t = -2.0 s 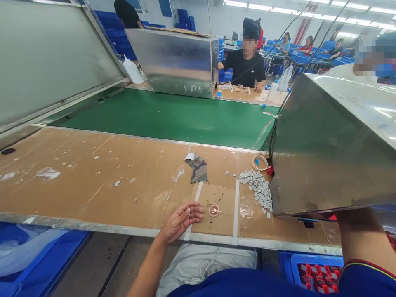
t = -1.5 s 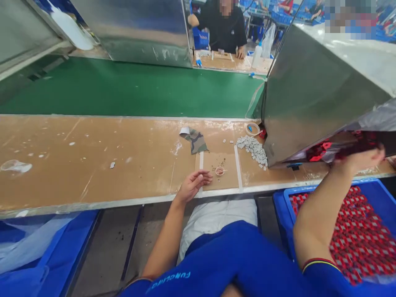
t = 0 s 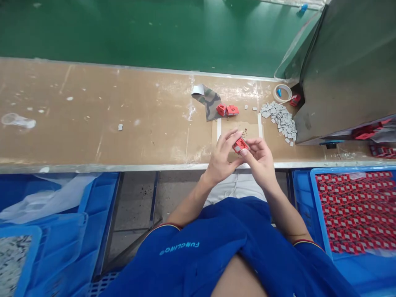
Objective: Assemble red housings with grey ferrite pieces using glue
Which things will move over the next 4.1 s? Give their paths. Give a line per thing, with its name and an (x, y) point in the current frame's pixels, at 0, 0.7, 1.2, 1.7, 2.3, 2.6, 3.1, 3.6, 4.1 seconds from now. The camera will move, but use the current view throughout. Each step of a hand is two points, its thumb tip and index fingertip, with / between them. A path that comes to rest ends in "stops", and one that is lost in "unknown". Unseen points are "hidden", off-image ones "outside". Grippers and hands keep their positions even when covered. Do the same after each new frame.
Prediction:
red plastic housing: (241, 146) (230, 156) (233, 156) (235, 157) (235, 158) (235, 157) (235, 157) (234, 160) (229, 158)
thin glue applicator stick: (245, 141) (245, 141) (245, 139) (248, 145) (242, 154) (249, 144) (244, 143) stops
small grey ferrite piece: (291, 144) (291, 144) (291, 144) (291, 144) (291, 144) (291, 144) (291, 144) (290, 149) (237, 154)
left hand: (246, 159)/(241, 132) (236, 163)/(234, 152) (237, 163)/(236, 152) (239, 163)/(237, 153) (239, 163)/(237, 154) (239, 162)/(237, 154) (237, 163)/(237, 151) (236, 164)/(239, 150) (232, 163)/(235, 151)
right hand: (241, 149)/(246, 144) (250, 150)/(253, 144) (249, 139)/(248, 140) (255, 142)/(256, 144) (245, 154)/(246, 154) (254, 144)/(252, 145) (288, 142)/(286, 139) (292, 151)/(288, 147) (239, 155)/(236, 155)

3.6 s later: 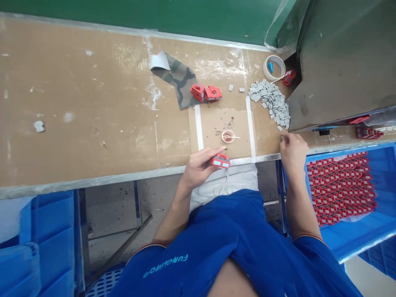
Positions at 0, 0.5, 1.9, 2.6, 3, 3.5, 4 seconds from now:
small grey ferrite piece: (283, 138) (224, 155) (224, 155) (222, 159) stops
right hand: (284, 140)/(280, 136) (226, 156)/(222, 156) (228, 160)/(224, 161) (226, 163)/(225, 167) (226, 165)/(228, 171) (226, 168)/(225, 171) (225, 165)/(228, 173)

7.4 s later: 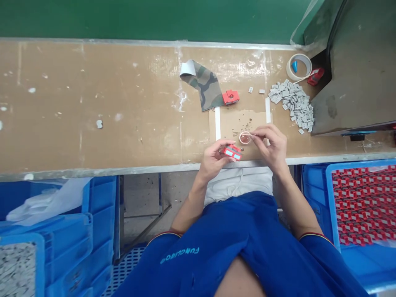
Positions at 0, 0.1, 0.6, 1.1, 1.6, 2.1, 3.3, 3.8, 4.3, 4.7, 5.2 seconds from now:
red plastic housing: (232, 152) (231, 151) (235, 152) (235, 152) (235, 152) (235, 153) (234, 159) (234, 161) (235, 162) (237, 166) (238, 159)
thin glue applicator stick: (249, 135) (249, 134) (256, 141) (246, 148) (255, 141) (249, 140) stops
small grey ferrite piece: (301, 131) (301, 131) (301, 131) (301, 131) (301, 131) (302, 130) (239, 155) (238, 158) (239, 160) (241, 165) (240, 158)
left hand: (238, 160)/(234, 145) (238, 159)/(234, 145) (242, 159)/(235, 149) (243, 161)/(234, 150) (242, 160)/(234, 150) (239, 160)/(233, 149) (240, 166)/(239, 150) (239, 166)/(239, 155) (239, 167)/(240, 153) (240, 171)/(243, 159) (240, 168)/(243, 152)
right hand: (251, 135)/(247, 137) (253, 134)/(251, 136) (264, 139)/(264, 140) (251, 148)/(251, 148) (258, 143)/(257, 143) (299, 134)/(296, 130) (242, 155)/(238, 157) (241, 159)/(240, 167) (243, 162)/(240, 167) (244, 166)/(242, 171) (244, 163)/(239, 165)

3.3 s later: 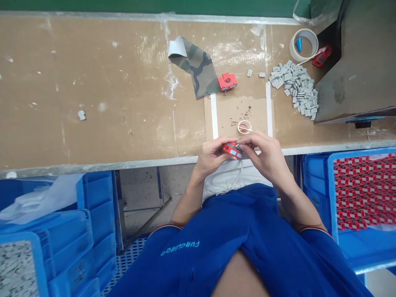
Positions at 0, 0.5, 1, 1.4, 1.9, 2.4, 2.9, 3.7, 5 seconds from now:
red plastic housing: (233, 150) (232, 153) (233, 153) (235, 158) (236, 150) (235, 149) (234, 148) (229, 145) (314, 152)
small grey ferrite piece: (238, 145) (237, 148) (239, 150) (241, 156) (240, 149) (240, 149) (239, 148) (234, 143) hidden
left hand: (239, 158)/(237, 141) (238, 158)/(238, 146) (237, 159)/(238, 144) (239, 162)/(242, 150) (239, 160)/(242, 142) (238, 162)/(241, 142) (237, 159)/(239, 144) (230, 151)/(235, 137) (243, 113)/(238, 93)
right hand: (241, 145)/(237, 148) (240, 149)/(239, 158) (242, 153)/(239, 159) (243, 158)/(242, 163) (243, 154)/(238, 156) (242, 156)/(238, 158) (241, 154)/(241, 161) (237, 154)/(231, 155) (316, 161)/(317, 166)

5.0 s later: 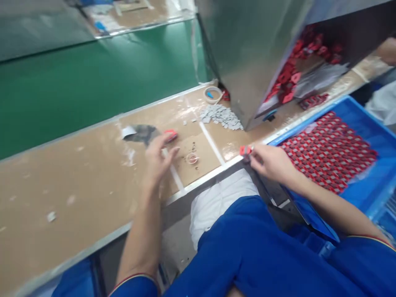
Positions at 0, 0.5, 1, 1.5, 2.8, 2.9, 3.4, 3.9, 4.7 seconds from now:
red plastic housing: (246, 152) (300, 105) hidden hidden hidden hidden hidden hidden hidden
red plastic housing: (170, 135) (151, 147) (167, 175) (169, 182) (188, 178) (188, 178) (186, 177) (181, 178) (181, 182)
thin glue applicator stick: (194, 159) (194, 159) (194, 159) (192, 158) (186, 171) (187, 172) (193, 157) (195, 160) (195, 160)
left hand: (184, 151)/(177, 140) (159, 142)/(153, 137) (157, 179)/(165, 167) (161, 180)/(172, 171) (193, 177)/(190, 174) (193, 177)/(190, 174) (191, 179)/(186, 167) (186, 181)/(183, 172) (184, 186)/(182, 174)
right hand: (251, 157)/(253, 160) (303, 104)/(304, 107) (232, 152)/(235, 147) (193, 158)/(191, 161) (188, 172)/(187, 173) (188, 172)/(188, 174) (194, 157)/(195, 159) (212, 129)/(210, 127) (207, 143)/(205, 145)

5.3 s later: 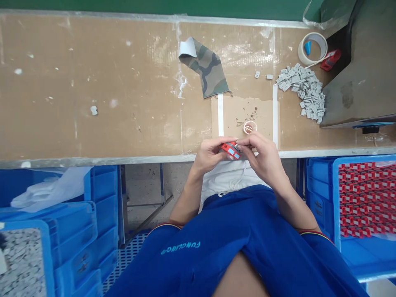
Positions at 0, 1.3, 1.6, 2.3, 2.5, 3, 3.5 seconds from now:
right hand: (239, 146)/(238, 151) (239, 151)/(236, 155) (237, 152)/(235, 156) (238, 153)/(235, 157) (240, 156)/(236, 158) (237, 153)/(239, 160) (236, 154)/(237, 160)

